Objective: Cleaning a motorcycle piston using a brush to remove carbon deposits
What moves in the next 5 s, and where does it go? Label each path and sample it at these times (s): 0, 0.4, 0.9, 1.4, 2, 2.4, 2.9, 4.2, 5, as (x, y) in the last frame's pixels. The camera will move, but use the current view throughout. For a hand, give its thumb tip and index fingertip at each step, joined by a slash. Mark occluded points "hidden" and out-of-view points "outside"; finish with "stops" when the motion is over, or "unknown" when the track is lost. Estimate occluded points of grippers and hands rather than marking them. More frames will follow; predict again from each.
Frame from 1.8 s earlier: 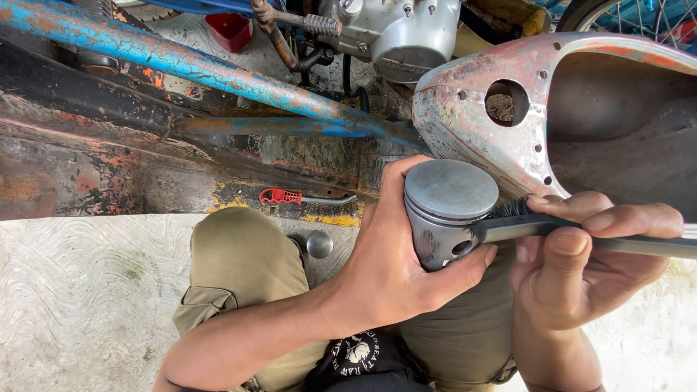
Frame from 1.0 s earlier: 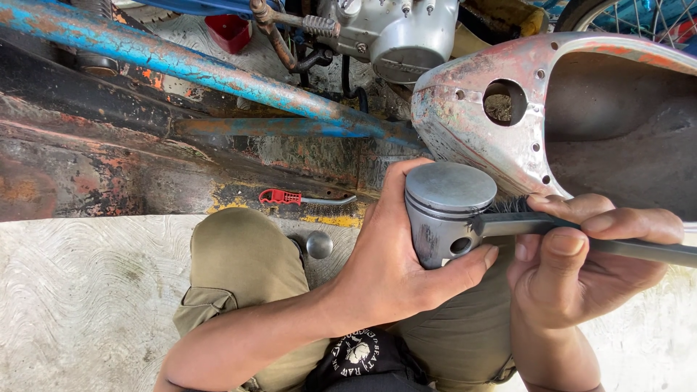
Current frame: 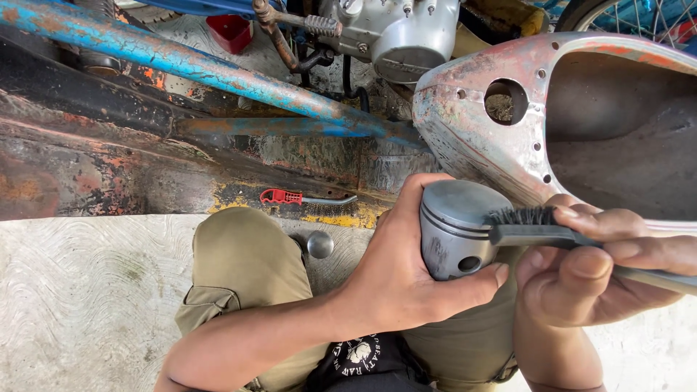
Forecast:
silver metal piston: (462, 228) (454, 222) (451, 218) (454, 220) (458, 225) (458, 225) (459, 220) (456, 217) (475, 222)
gray-handled brush: (608, 253) (592, 263) (590, 244) (615, 228) (604, 232) (608, 231) (596, 241) (593, 240) (628, 232)
left hand: (503, 272)/(463, 191) (496, 267)/(458, 187) (475, 265)/(444, 172) (491, 263)/(449, 175) (492, 263)/(446, 174) (491, 264)/(444, 173) (483, 267)/(443, 172) (478, 259)/(437, 168) (494, 275)/(464, 190)
right hand: (599, 258)/(627, 257) (576, 255)/(604, 255) (568, 245)/(591, 234) (609, 213)/(628, 222) (593, 225)/(611, 221) (597, 224)/(614, 218) (573, 237)/(593, 229) (570, 237)/(592, 229) (619, 223)/(634, 218)

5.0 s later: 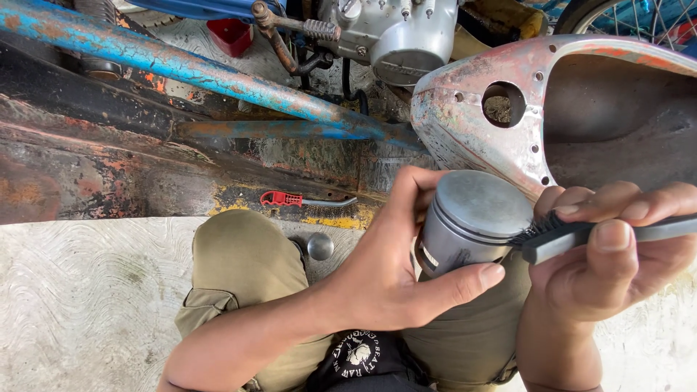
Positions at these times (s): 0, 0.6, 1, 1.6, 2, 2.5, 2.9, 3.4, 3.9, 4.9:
silver metal piston: (474, 223) (453, 224) (449, 222) (449, 223) (447, 223) (449, 221) (452, 221) (456, 222) (458, 221) (452, 213)
gray-handled brush: (626, 233) (610, 209) (604, 230) (609, 225) (608, 222) (596, 232) (603, 228) (613, 224) (616, 223) (598, 226)
left hand: (492, 276)/(462, 192) (494, 275)/(462, 189) (491, 264)/(448, 180) (489, 261)/(442, 177) (491, 260)/(441, 176) (489, 261)/(441, 176) (494, 259)/(440, 174) (488, 261)/(438, 169) (495, 266)/(428, 176) (487, 254)/(426, 172)
right hand: (617, 224)/(632, 219) (591, 200)/(605, 193) (583, 222)/(603, 215) (591, 214)/(607, 208) (589, 211)/(607, 202) (574, 227)/(594, 218) (580, 217)/(598, 212) (594, 209)/(614, 206) (598, 210)/(615, 206) (570, 217)/(590, 209)

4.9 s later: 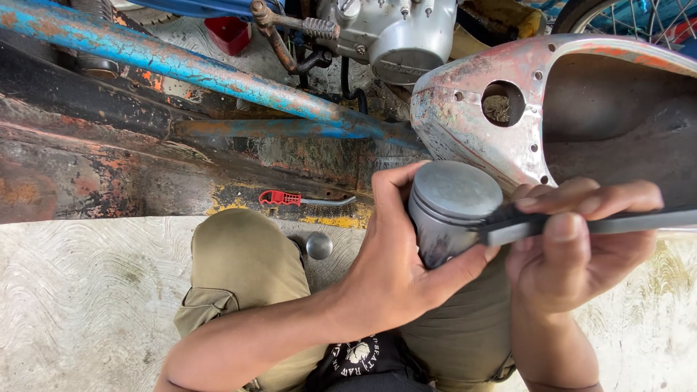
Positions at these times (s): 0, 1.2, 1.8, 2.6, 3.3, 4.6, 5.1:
gray-handled brush: (597, 224) (604, 215) (612, 217) (593, 230) (613, 216) (608, 216) (609, 212)
right hand: (569, 216)/(589, 207) (584, 201)/(600, 200) (595, 201)/(610, 200) (563, 217)/(584, 216) (593, 200)/(611, 200) (583, 202)/(601, 200) (591, 199)/(603, 197)

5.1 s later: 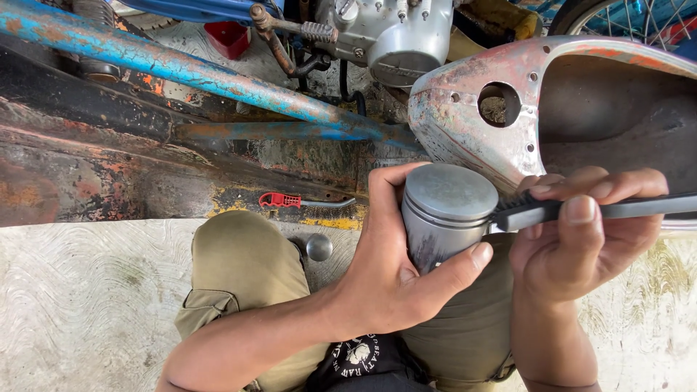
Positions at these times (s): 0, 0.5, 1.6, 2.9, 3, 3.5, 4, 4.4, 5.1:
silver metal piston: (448, 216) (448, 215) (447, 214) (439, 213) (436, 212) (447, 213) (436, 231) (425, 229) (441, 225)
gray-handled brush: (604, 210) (609, 210) (592, 228) (603, 203) (605, 196) (610, 196) (603, 218) (602, 216) (628, 209)
left hand: (480, 251)/(427, 175) (482, 251)/(427, 175) (481, 246)/(424, 172) (480, 250)/(443, 185) (473, 248)/(447, 186) (475, 240)/(470, 177) (462, 232)/(473, 209) (433, 218)/(451, 184) (436, 220)/(465, 184)
right hand: (586, 197)/(599, 195) (587, 197)/(601, 196) (562, 216)/(584, 211) (569, 193)/(580, 191) (573, 180)/(586, 182) (571, 187)/(581, 183) (544, 221)/(559, 210) (534, 214)/(550, 209) (540, 215)/(559, 205)

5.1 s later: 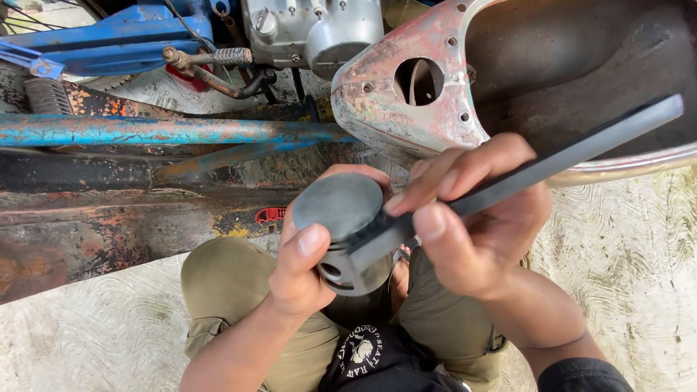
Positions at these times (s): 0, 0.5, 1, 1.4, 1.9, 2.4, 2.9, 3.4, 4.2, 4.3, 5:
silver metal piston: (346, 232) (343, 237) (347, 245) (351, 241) (354, 242) (357, 241) (357, 240) (357, 245) stops
gray-handled brush: (512, 181) (504, 205) (512, 193) (503, 187) (503, 184) (500, 191) (496, 206) (494, 202) (514, 179) (505, 188) (516, 178)
left hand: (320, 235)/(379, 180) (328, 237)/(382, 189) (334, 245)/(391, 199) (342, 237)/(392, 195) (346, 236)/(396, 197) (346, 230)/(392, 198) (348, 228)/(394, 200) (346, 230)/(393, 202) (342, 237)/(392, 200) (344, 230)/(394, 200) (343, 242)/(397, 203)
right hand: (426, 206)/(452, 188) (418, 219)/(451, 203) (473, 194)/(501, 178) (465, 186)/(493, 168) (464, 186)/(490, 168) (449, 206)/(473, 182) (439, 216)/(469, 197) (452, 208)/(478, 189) (460, 186)/(482, 172) (448, 207)/(471, 184) (470, 186)/(492, 168)

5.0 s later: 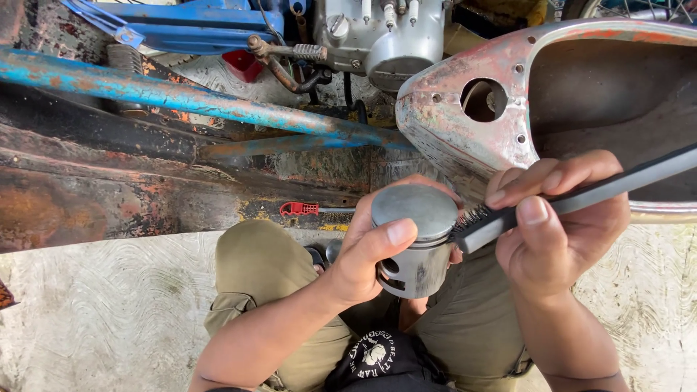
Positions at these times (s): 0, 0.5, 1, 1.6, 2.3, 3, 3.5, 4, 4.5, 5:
gray-handled brush: (580, 197) (574, 198) (566, 196) (565, 183) (560, 192) (567, 187) (563, 192) (560, 193) (556, 199) (560, 204)
left hand: (411, 229)/(455, 206) (412, 224)/(458, 208) (412, 220)/(450, 200) (406, 218)/(444, 196) (417, 224)/(449, 195) (414, 222)/(447, 194) (416, 214)/(444, 191) (418, 220)/(445, 195) (414, 215)/(446, 194) (412, 214)/(446, 192)
right hand: (535, 198)/(555, 186) (531, 200)/(551, 188) (518, 202)/(535, 189) (516, 197)/(531, 182) (512, 204)/(525, 189) (526, 190)/(545, 176) (513, 194)/(533, 184) (507, 202)/(525, 188) (509, 205)/(527, 190) (515, 205)/(540, 193)

